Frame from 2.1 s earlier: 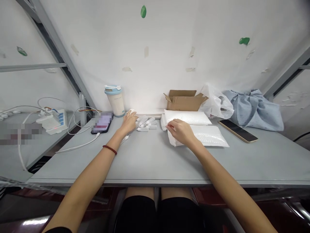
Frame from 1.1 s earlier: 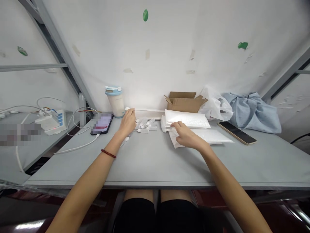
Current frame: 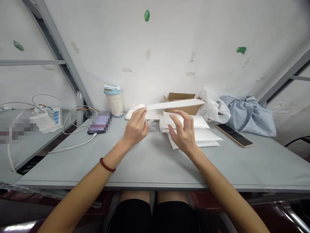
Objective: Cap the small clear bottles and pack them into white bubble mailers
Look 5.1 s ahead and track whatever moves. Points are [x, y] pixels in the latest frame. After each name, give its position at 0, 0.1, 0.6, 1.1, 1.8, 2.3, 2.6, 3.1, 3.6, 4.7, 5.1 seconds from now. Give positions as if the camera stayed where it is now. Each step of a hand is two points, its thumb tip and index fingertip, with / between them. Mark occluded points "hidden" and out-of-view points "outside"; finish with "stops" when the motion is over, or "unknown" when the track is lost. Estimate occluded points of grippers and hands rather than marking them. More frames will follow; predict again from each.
white bubble mailer: [170, 105] [175, 115] [172, 128] [177, 143] [177, 143] [174, 148] [173, 148] [170, 154] [170, 151] stops
small clear bottle: [122, 140] [122, 140] [122, 140] [122, 140] [122, 140] [122, 140] [126, 143] [127, 132] [142, 136] hidden hidden
left hand: [146, 121]/[150, 111] [151, 127]/[156, 116] [146, 119]/[145, 118] [149, 136]/[152, 134] [151, 135]/[152, 136] [131, 134]/[128, 133] [130, 139]/[128, 138] [131, 129]/[131, 126] [142, 136]/[139, 137] [134, 129]/[134, 129] [144, 142]/[147, 146]
right hand: [173, 125]/[168, 115] [176, 124]/[171, 116] [170, 131]/[165, 132] [156, 146]/[158, 135] [156, 148]/[156, 130] [152, 145]/[149, 134] [150, 146]/[149, 131] [147, 152]/[143, 139] [148, 149]/[150, 134] [148, 150]/[151, 139] [148, 151]/[151, 139]

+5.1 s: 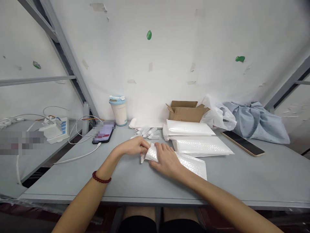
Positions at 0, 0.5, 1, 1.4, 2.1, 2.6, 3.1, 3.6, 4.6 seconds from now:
white bubble mailer: [176, 162] [176, 161] [176, 162] [175, 161] [177, 163] [175, 163] [174, 166] [176, 166] [179, 170]
small clear bottle: hidden [137, 137] [146, 147] [146, 147] hidden hidden hidden hidden hidden
left hand: [148, 152]/[151, 156] [137, 141]/[134, 142] [147, 152]/[147, 155] [145, 148]/[147, 147] [151, 150]/[152, 153] [153, 145]/[151, 147] [149, 152]/[145, 152] [152, 156]/[153, 150] [149, 159]/[152, 159]
right hand: [152, 161]/[155, 148] [152, 161]/[155, 147] [152, 161]/[155, 147] [154, 164]/[154, 146] [156, 164]/[153, 148] [154, 164]/[154, 146] [153, 168]/[153, 163] [154, 167]/[152, 158] [157, 163]/[153, 154]

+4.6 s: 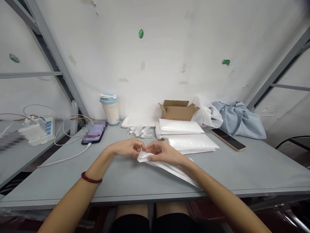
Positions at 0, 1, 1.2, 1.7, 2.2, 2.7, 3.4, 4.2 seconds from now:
white bubble mailer: [170, 167] [185, 122] stops
white bubble mailer: [141, 122] [141, 122] [141, 122] [141, 122] [141, 122] [147, 122] [140, 120] [170, 126]
left hand: [141, 157]/[144, 157] [162, 120]/[162, 122] [143, 120]/[143, 119] [131, 126]/[133, 124] [130, 126]/[131, 126] [130, 126]/[129, 128] [117, 119]/[118, 119] [143, 130]/[146, 131]
right hand: [148, 161]/[145, 153] [147, 151]/[148, 154] [148, 152]/[149, 153] [149, 151]/[149, 152] [147, 152]/[148, 154] [146, 154]/[147, 155] [152, 147]/[149, 146] [165, 136]/[157, 133]

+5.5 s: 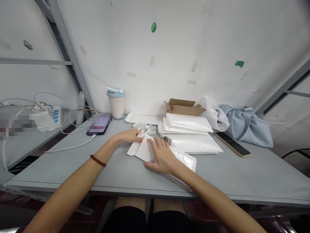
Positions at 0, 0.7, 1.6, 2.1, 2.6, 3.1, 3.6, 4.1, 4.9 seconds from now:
small clear bottle: hidden [139, 129] [131, 142] hidden hidden hidden hidden hidden hidden
left hand: [145, 142]/[140, 142] [139, 130]/[138, 129] [136, 141]/[132, 144] [145, 142]/[142, 147] [137, 127]/[136, 122] [138, 128]/[139, 124] [137, 122]/[136, 120] [147, 138]/[143, 139] [137, 131]/[137, 131]
right hand: [146, 163]/[148, 141] [149, 156]/[147, 148] [151, 152]/[151, 140] stops

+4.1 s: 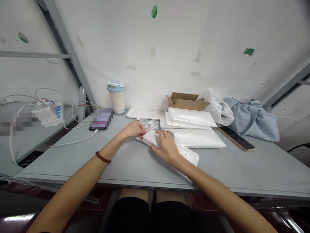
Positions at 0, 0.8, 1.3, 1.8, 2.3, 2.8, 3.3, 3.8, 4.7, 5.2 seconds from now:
white bubble mailer: [170, 150] [170, 150] [170, 150] [171, 150] [171, 150] [171, 150] [171, 150] [171, 150] [172, 153] [156, 159]
small clear bottle: hidden [141, 124] [146, 132] [147, 131] [147, 130] [148, 129] hidden hidden hidden hidden
left hand: [149, 133]/[145, 134] [139, 126]/[139, 126] [146, 136]/[151, 136] [147, 133]/[146, 131] [146, 128]/[147, 129] [153, 124]/[149, 134] [154, 128]/[149, 136] [156, 132]/[150, 139] [147, 132]/[146, 133] [147, 121]/[148, 122]
right hand: [154, 145]/[155, 133] [154, 145]/[155, 134] [154, 145]/[155, 134] [154, 145]/[155, 134] [154, 145]/[156, 135] [154, 145]/[155, 135] [153, 145]/[155, 134] [153, 145]/[156, 134] [153, 145]/[156, 133] [156, 136]/[156, 132]

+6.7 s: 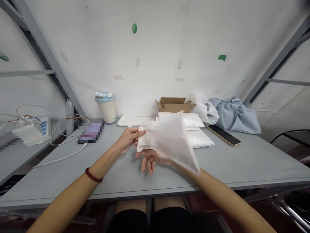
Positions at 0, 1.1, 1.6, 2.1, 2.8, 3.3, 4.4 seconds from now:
white bubble mailer: [137, 120] [137, 120] [140, 120] [138, 121] [133, 117] [125, 110] [130, 135]
right hand: [142, 154]/[137, 158] [142, 157]/[142, 160] [142, 154]/[142, 157] [143, 151]/[143, 155] [144, 149]/[143, 153] [147, 145]/[141, 136] [144, 150]/[142, 140]

